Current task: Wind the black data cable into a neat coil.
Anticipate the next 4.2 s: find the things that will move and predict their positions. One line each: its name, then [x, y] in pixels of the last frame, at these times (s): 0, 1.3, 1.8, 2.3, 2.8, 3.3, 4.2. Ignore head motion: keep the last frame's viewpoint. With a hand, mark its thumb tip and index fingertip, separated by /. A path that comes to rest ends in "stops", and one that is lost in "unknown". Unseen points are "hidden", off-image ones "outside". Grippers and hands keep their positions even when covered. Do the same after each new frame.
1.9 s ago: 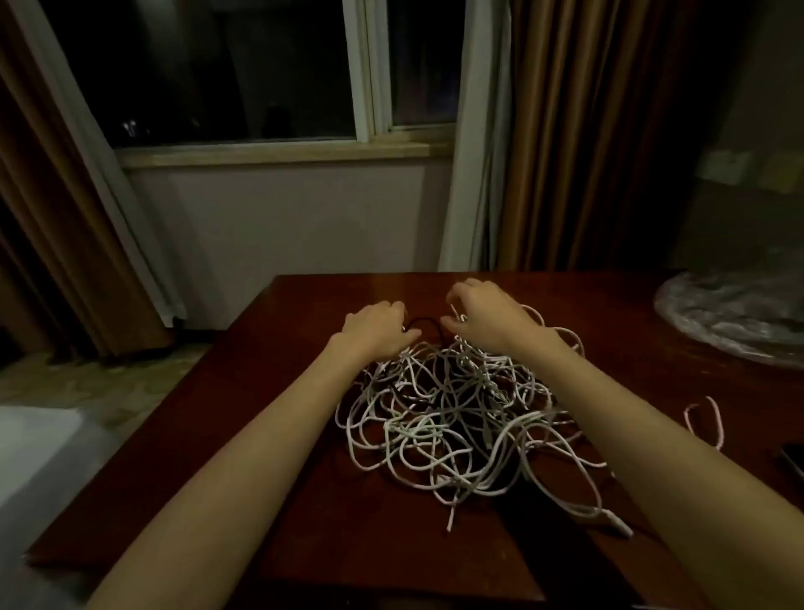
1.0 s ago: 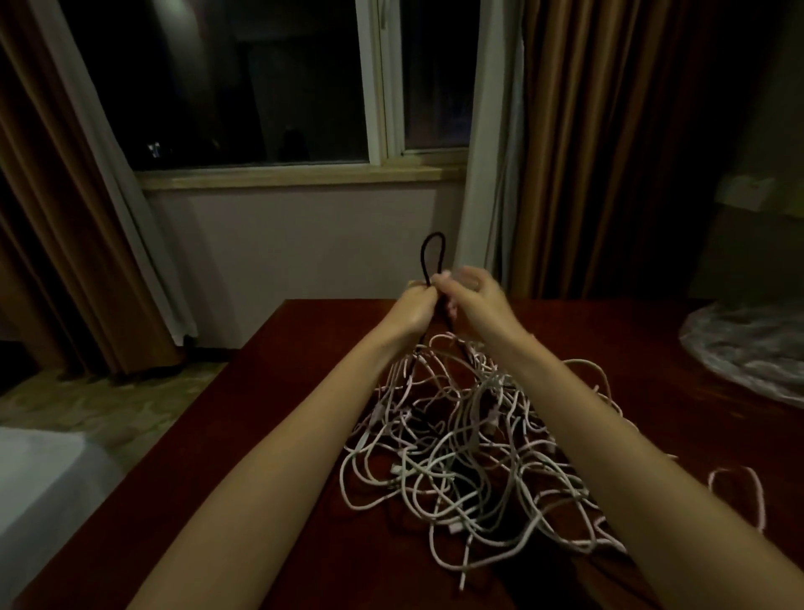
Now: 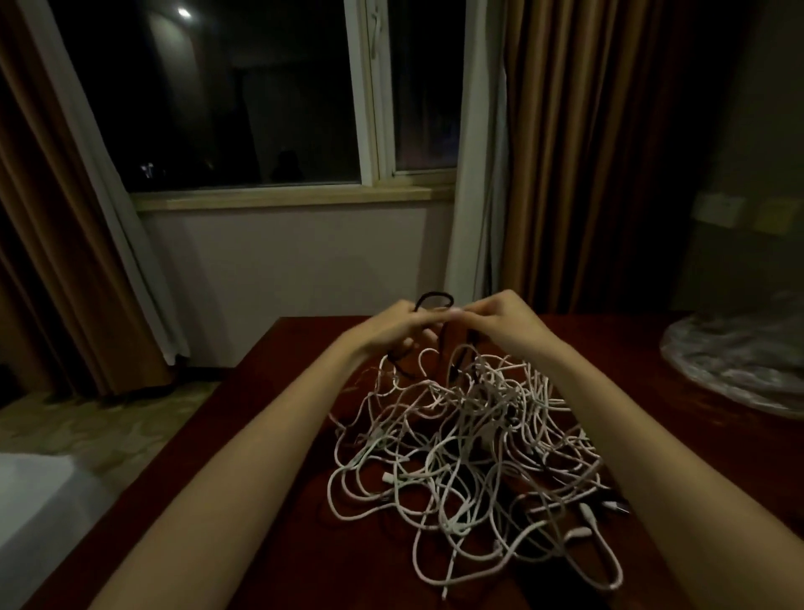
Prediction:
black data cable: [431, 321] [438, 337] [410, 333] [395, 333] [342, 327] [325, 335] [361, 386]
tangle of white cables: [467, 453] [467, 453] [467, 453] [475, 457] [487, 459] [545, 439] [604, 418]
left hand: [458, 312]/[446, 339] [464, 334]/[466, 339] [435, 319]/[419, 332] [408, 326]/[404, 334] [360, 320]/[358, 331] [342, 313]/[354, 325] [369, 361]/[384, 361]
right hand: [450, 313]/[444, 321] [456, 311]/[454, 329] [450, 371]/[449, 370] [462, 377]/[458, 362] [435, 484]/[441, 399] [552, 418]/[515, 393] [417, 374]/[419, 360]

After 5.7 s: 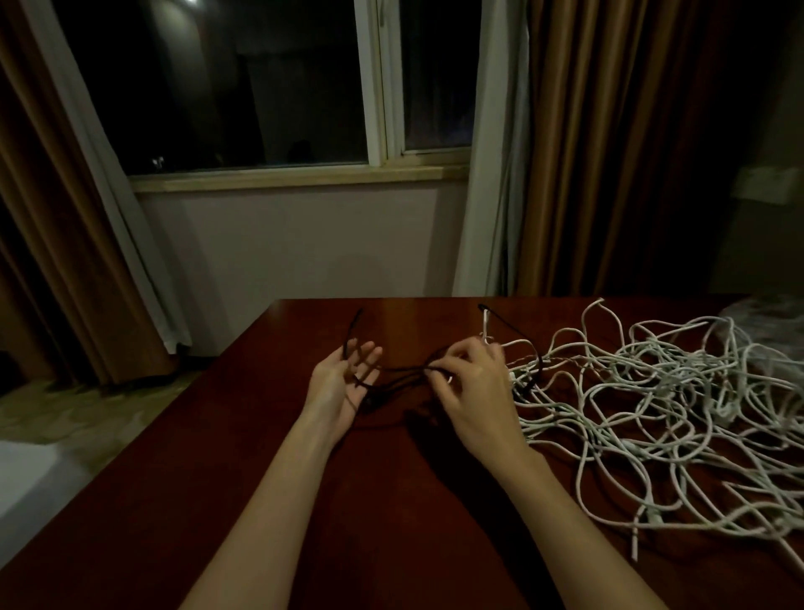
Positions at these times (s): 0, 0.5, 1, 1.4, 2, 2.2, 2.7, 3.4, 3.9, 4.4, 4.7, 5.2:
black data cable: [400, 375] [434, 344] [427, 357] [421, 364] [422, 375] [431, 375] [433, 348] [401, 368] [403, 373] [377, 374] [384, 382] [397, 381]
left hand: [352, 362]/[364, 343] [371, 318]/[399, 327] [409, 357]/[434, 345] [398, 334]/[452, 368] [438, 395]/[448, 389] [454, 378]/[453, 403] [437, 357]/[425, 386] [408, 347]/[413, 355] [389, 334]/[428, 341] [354, 330]/[376, 344] [366, 334]/[388, 359] [390, 331]/[411, 358]
right hand: [428, 367]/[426, 363] [462, 342]/[446, 347] [452, 345]/[438, 350] [444, 350]/[434, 349] [455, 337]/[446, 332] [459, 325]/[447, 322] [492, 323]/[492, 298] [428, 368]/[438, 373] [423, 374]/[421, 375] [409, 392]/[411, 385] [417, 423]/[417, 416] [411, 427]/[409, 428]

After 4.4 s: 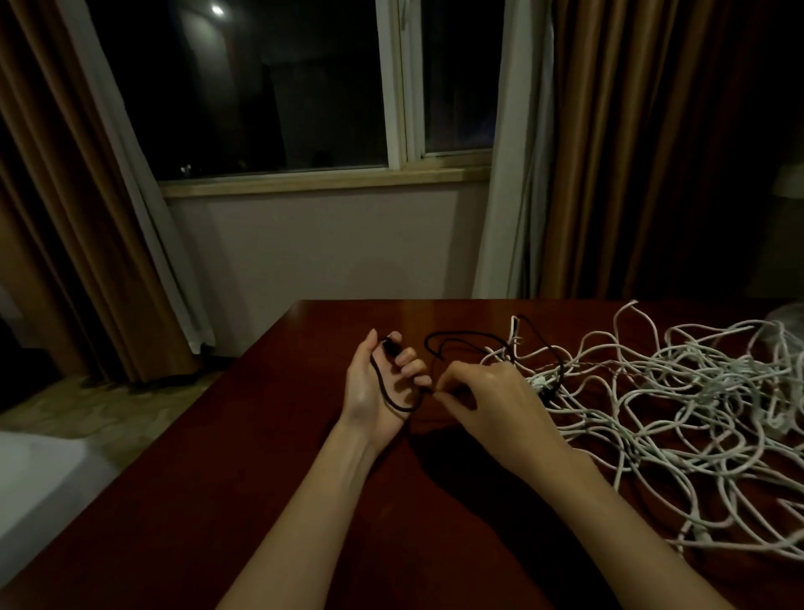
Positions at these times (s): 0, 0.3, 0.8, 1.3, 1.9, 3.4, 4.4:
black data cable: [400, 375] [407, 384] [421, 383] [452, 394] [452, 383] [423, 387] [446, 407]
left hand: [376, 330]/[399, 344] [388, 334]/[411, 360] [413, 331]/[435, 359] [475, 356]/[477, 427] [500, 391]/[474, 400] [392, 330]/[412, 356] [464, 351]/[479, 412]
right hand: [433, 394]/[435, 387] [441, 427]/[440, 419] [436, 431]/[433, 432] [445, 422]/[465, 398] [488, 373]/[490, 368] [456, 401]/[448, 392] [418, 437]/[446, 389]

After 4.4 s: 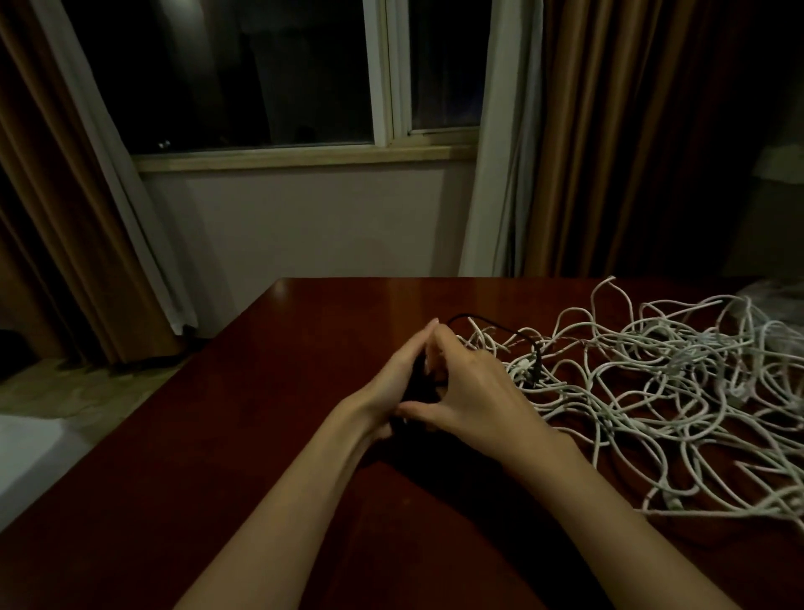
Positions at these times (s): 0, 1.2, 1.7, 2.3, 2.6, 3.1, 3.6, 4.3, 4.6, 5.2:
black data cable: [421, 377] [408, 378] [412, 355] [395, 335] [391, 347] [400, 348] [435, 351] [409, 358] [410, 354] [416, 361]
left hand: [441, 324]/[454, 382] [444, 330]/[440, 367] [430, 310]/[423, 359] [378, 292]/[420, 335] [364, 294]/[423, 297] [370, 287]/[407, 327] [446, 306]/[456, 346] [402, 305]/[390, 352] [385, 299]/[383, 350] [420, 306]/[407, 358]
right hand: [394, 407]/[421, 360] [451, 345]/[448, 341] [475, 314]/[470, 312] [496, 293]/[490, 272] [434, 350]/[421, 338] [411, 358]/[409, 335] [422, 363]/[431, 366] [468, 324]/[446, 327] [387, 389]/[394, 411] [428, 318]/[432, 332]

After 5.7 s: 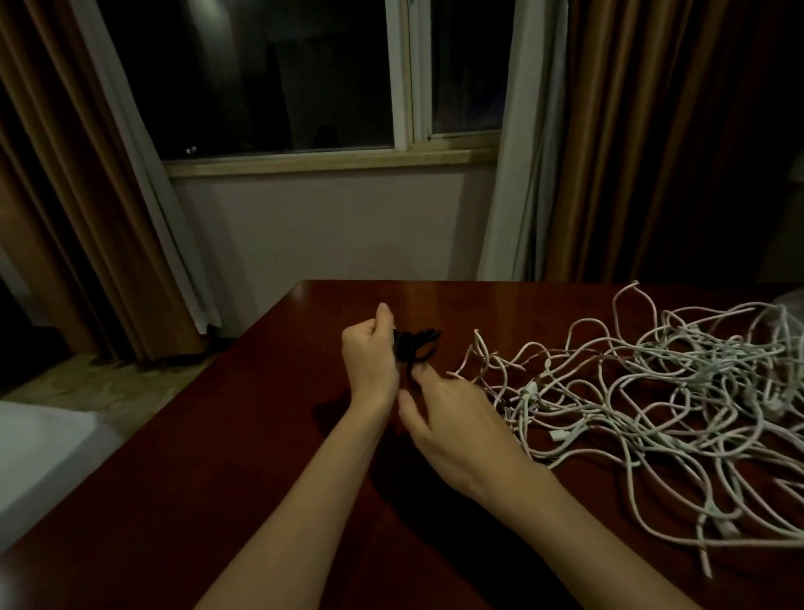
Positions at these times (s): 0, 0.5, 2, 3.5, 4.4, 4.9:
black data cable: [411, 346] [423, 349] [422, 333] [398, 322] [424, 340] [438, 323]
left hand: [385, 305]/[396, 349] [404, 302]/[413, 355] [415, 302]/[433, 338] [382, 291]/[386, 329] [415, 314]/[433, 332] [421, 292]/[457, 310]
right hand: [398, 380]/[397, 378] [452, 336]/[447, 325] [420, 313]/[430, 346] [394, 360]/[414, 381] [440, 326]/[432, 339] [438, 320]/[440, 341]

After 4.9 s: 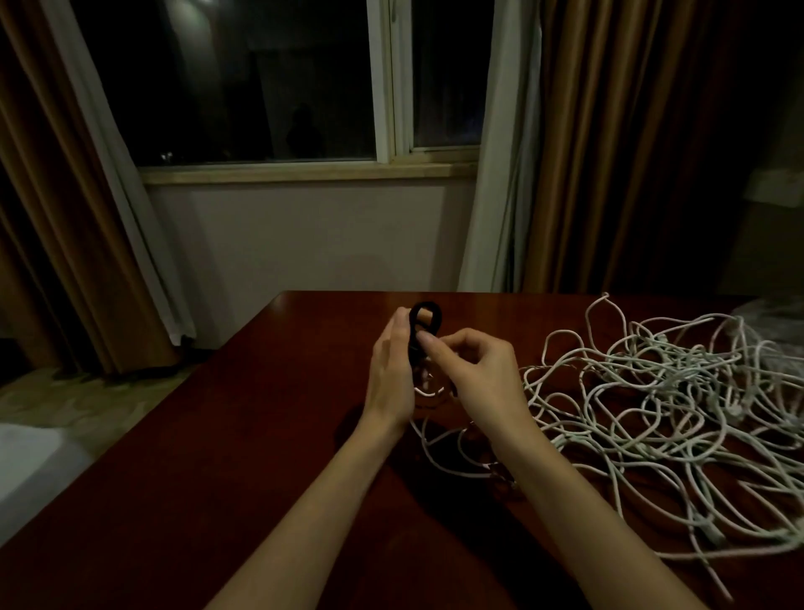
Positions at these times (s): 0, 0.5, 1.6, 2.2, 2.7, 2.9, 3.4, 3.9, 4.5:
black data cable: [422, 335] [431, 331] [449, 330] [461, 341] [472, 336] [448, 325] [452, 323] [395, 340] [147, 448]
left hand: [405, 304]/[440, 322] [432, 322]/[442, 333] [452, 323]/[456, 321] [466, 339]/[457, 331] [472, 350]/[473, 327] [453, 335]/[438, 311] [437, 330]/[440, 305] [383, 336]/[386, 318] [130, 452]/[137, 435]
right hand: [422, 332]/[424, 352] [446, 326]/[446, 333] [456, 324]/[457, 343] [471, 327]/[466, 322] [485, 315]/[491, 309] [466, 332]/[474, 309] [461, 334]/[468, 309] [408, 349]/[408, 332] [156, 453]/[156, 439]

